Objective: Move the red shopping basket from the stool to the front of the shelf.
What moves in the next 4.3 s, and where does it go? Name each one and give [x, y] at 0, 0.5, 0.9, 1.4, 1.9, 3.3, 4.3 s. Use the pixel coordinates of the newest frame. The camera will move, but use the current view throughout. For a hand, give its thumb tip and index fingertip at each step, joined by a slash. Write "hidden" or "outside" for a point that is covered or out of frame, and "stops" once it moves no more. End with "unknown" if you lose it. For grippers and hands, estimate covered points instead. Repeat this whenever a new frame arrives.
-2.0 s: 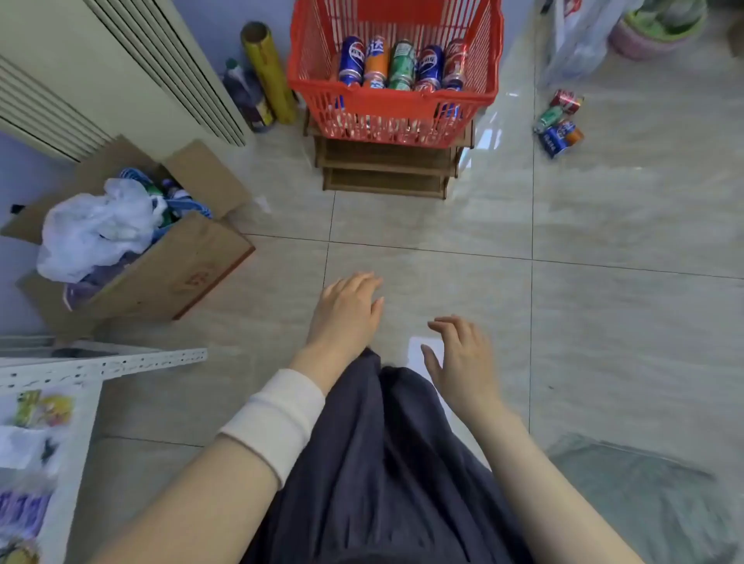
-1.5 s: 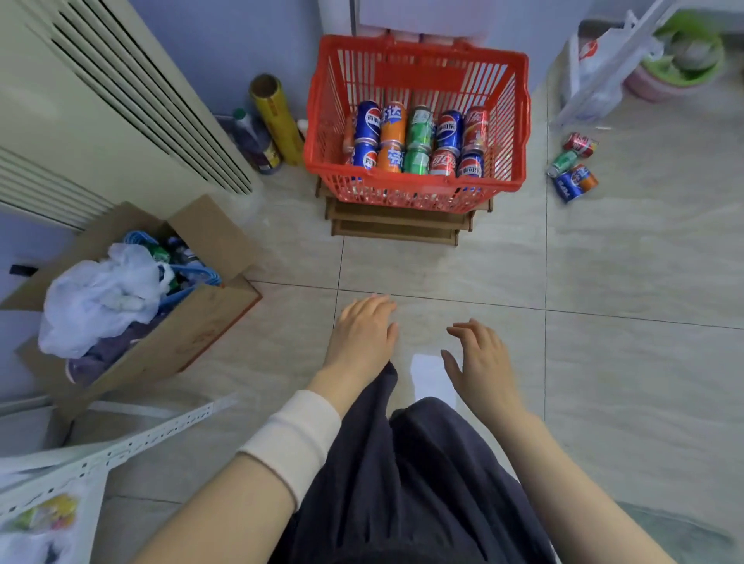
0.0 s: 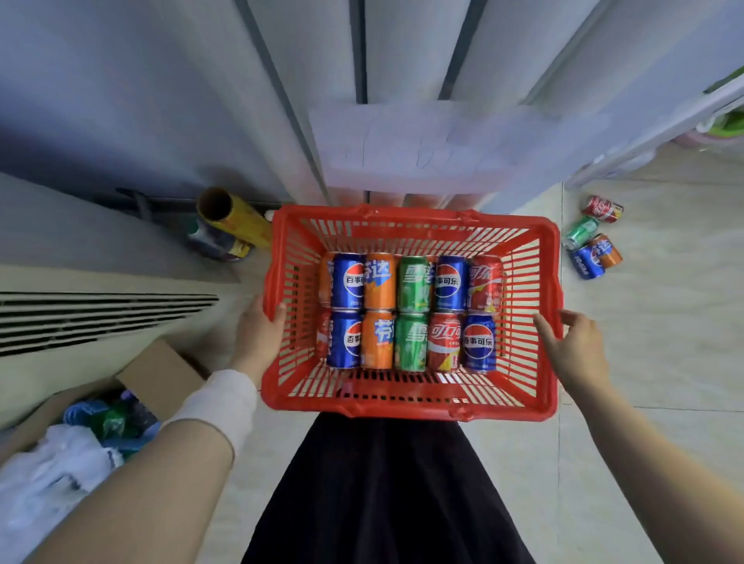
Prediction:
red shopping basket: [413, 312] [405, 317] [405, 321] [482, 352] [670, 406] outside outside
left hand: [285, 298]/[282, 301] [280, 270]/[283, 284] [284, 268]/[280, 290] [392, 248]/[367, 264] [639, 273]/[594, 287] outside outside
right hand: [530, 309]/[558, 311] [555, 287]/[546, 311] [551, 291]/[545, 313] [670, 379]/[639, 397] outside outside outside

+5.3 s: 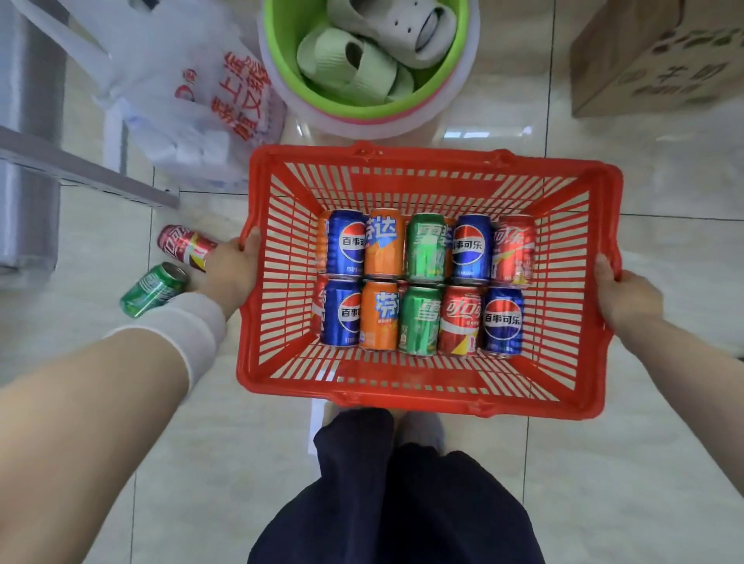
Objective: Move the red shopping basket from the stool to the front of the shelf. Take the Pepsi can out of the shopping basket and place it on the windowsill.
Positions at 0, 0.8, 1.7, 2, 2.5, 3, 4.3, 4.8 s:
blue Pepsi can: [342, 312] [339, 311] [343, 314] [335, 310] [301, 385] hidden hidden hidden
left hand: [256, 223]/[249, 243] [354, 317]/[326, 293] [365, 332]/[333, 310] [353, 326]/[330, 307] [334, 413]/[321, 376] unknown
right hand: [603, 249]/[601, 283] [336, 236]/[371, 213] [316, 244]/[356, 203] [310, 242]/[345, 200] [322, 244]/[405, 152] unknown

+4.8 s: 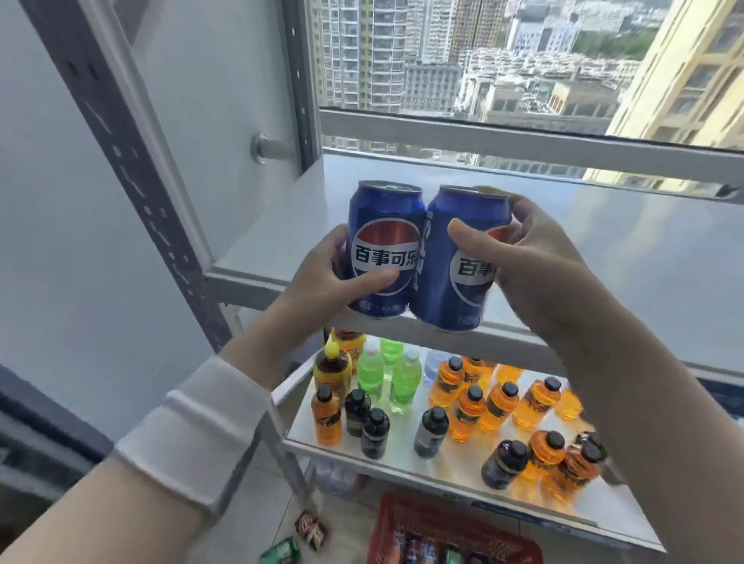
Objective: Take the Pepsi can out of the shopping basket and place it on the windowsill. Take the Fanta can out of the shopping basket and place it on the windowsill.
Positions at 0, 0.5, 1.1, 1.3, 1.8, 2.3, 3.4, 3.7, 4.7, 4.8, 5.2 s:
blue Pepsi can: [384, 249] [344, 154] [342, 154] stops
blue Pepsi can: [460, 257] [394, 163] [382, 157] [385, 158] [384, 160] [385, 161] [378, 156] stops
left hand: [393, 276]/[385, 242] [350, 177]/[349, 143] [342, 177]/[344, 143] [343, 178]/[343, 142] [342, 182]/[335, 149] [343, 183]/[336, 151] [438, 339]/[409, 278] [494, 456]/[472, 372] outside outside outside
right hand: [438, 240]/[459, 201] [371, 152]/[403, 121] [358, 149]/[395, 118] [363, 159]/[399, 125] [371, 178]/[397, 148] [370, 178]/[398, 148] [495, 378]/[547, 310] [552, 498]/[615, 420] outside outside outside

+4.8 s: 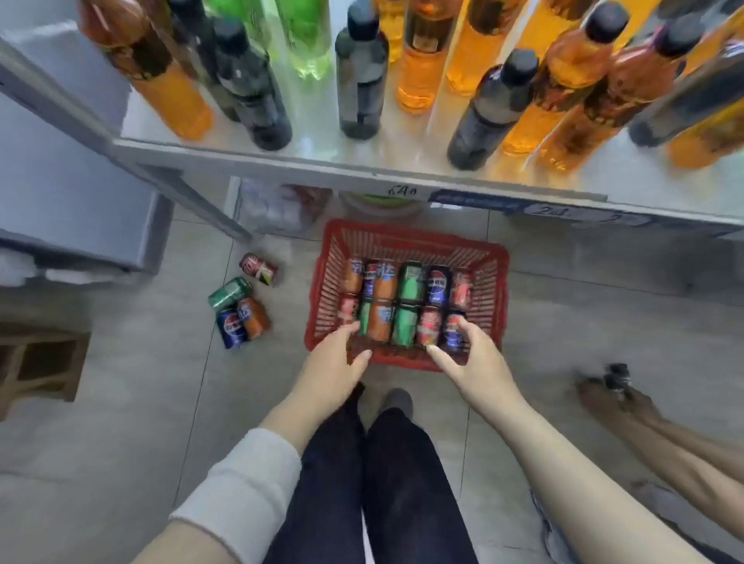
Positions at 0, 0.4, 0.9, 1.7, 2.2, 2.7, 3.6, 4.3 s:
orange Fanta can: [380, 321] [380, 321] [383, 323] [370, 326] [330, 379] hidden hidden hidden
orange Fanta can: [386, 280] [386, 280] [383, 277] [432, 321] [557, 421] hidden hidden hidden
left hand: [369, 349]/[360, 319] [378, 316]/[370, 311] [393, 325]/[369, 309] [382, 332]/[360, 304] [332, 481]/[332, 293] unknown
right hand: [427, 349]/[456, 315] [381, 284]/[401, 280] [369, 275]/[401, 261] [418, 327]/[436, 295] [535, 554]/[533, 301] unknown

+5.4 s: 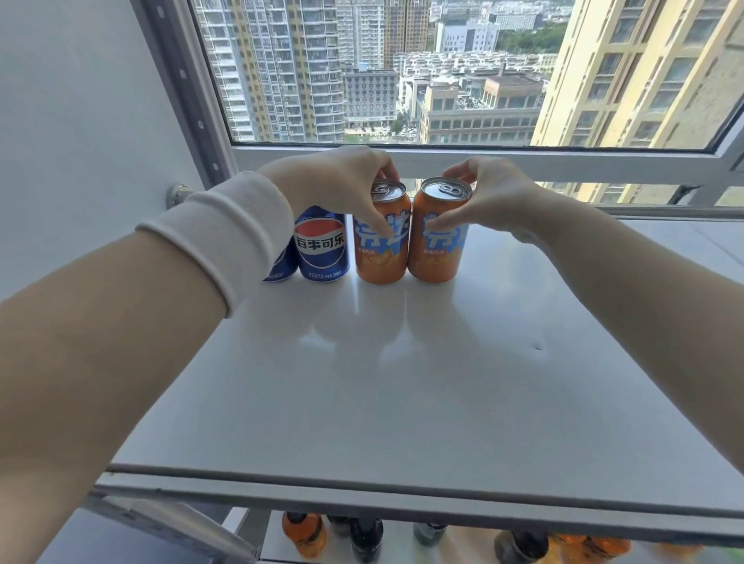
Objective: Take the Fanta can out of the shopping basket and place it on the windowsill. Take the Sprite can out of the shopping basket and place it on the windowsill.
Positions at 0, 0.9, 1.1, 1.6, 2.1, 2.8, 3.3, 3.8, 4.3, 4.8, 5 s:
left hand: [394, 234]/[397, 181] [385, 234]/[394, 179] [391, 237]/[396, 169] [461, 228]/[457, 153] [714, 531]/[659, 376] outside outside outside outside outside outside
right hand: [426, 228]/[440, 177] [414, 224]/[434, 175] [414, 227]/[435, 170] [479, 253]/[530, 169] outside outside outside outside outside outside outside

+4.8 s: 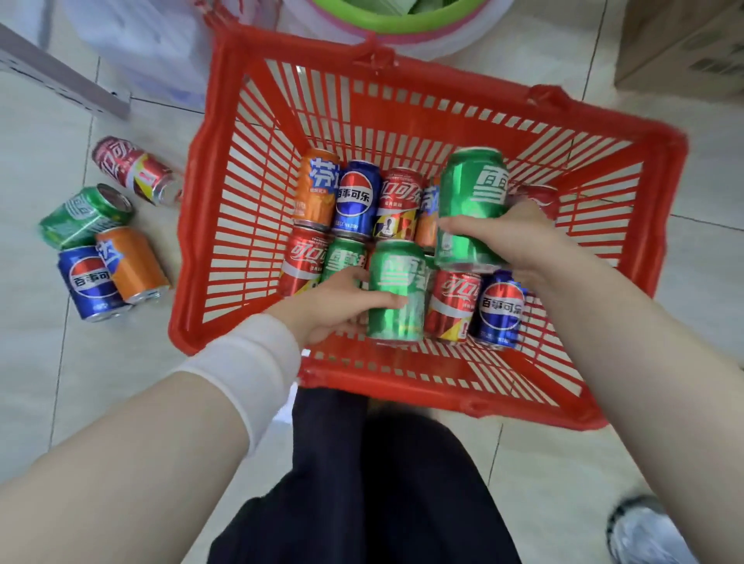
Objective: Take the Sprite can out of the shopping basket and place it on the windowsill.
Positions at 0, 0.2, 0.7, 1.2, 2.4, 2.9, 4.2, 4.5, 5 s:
green Sprite can: [398, 292] [411, 302] hidden hidden hidden hidden hidden hidden hidden
green Sprite can: [472, 208] [553, 278] hidden hidden hidden hidden hidden hidden hidden
left hand: [409, 303]/[381, 282] [421, 334]/[393, 285] unknown
right hand: [431, 223]/[463, 213] [484, 302]/[523, 261] unknown

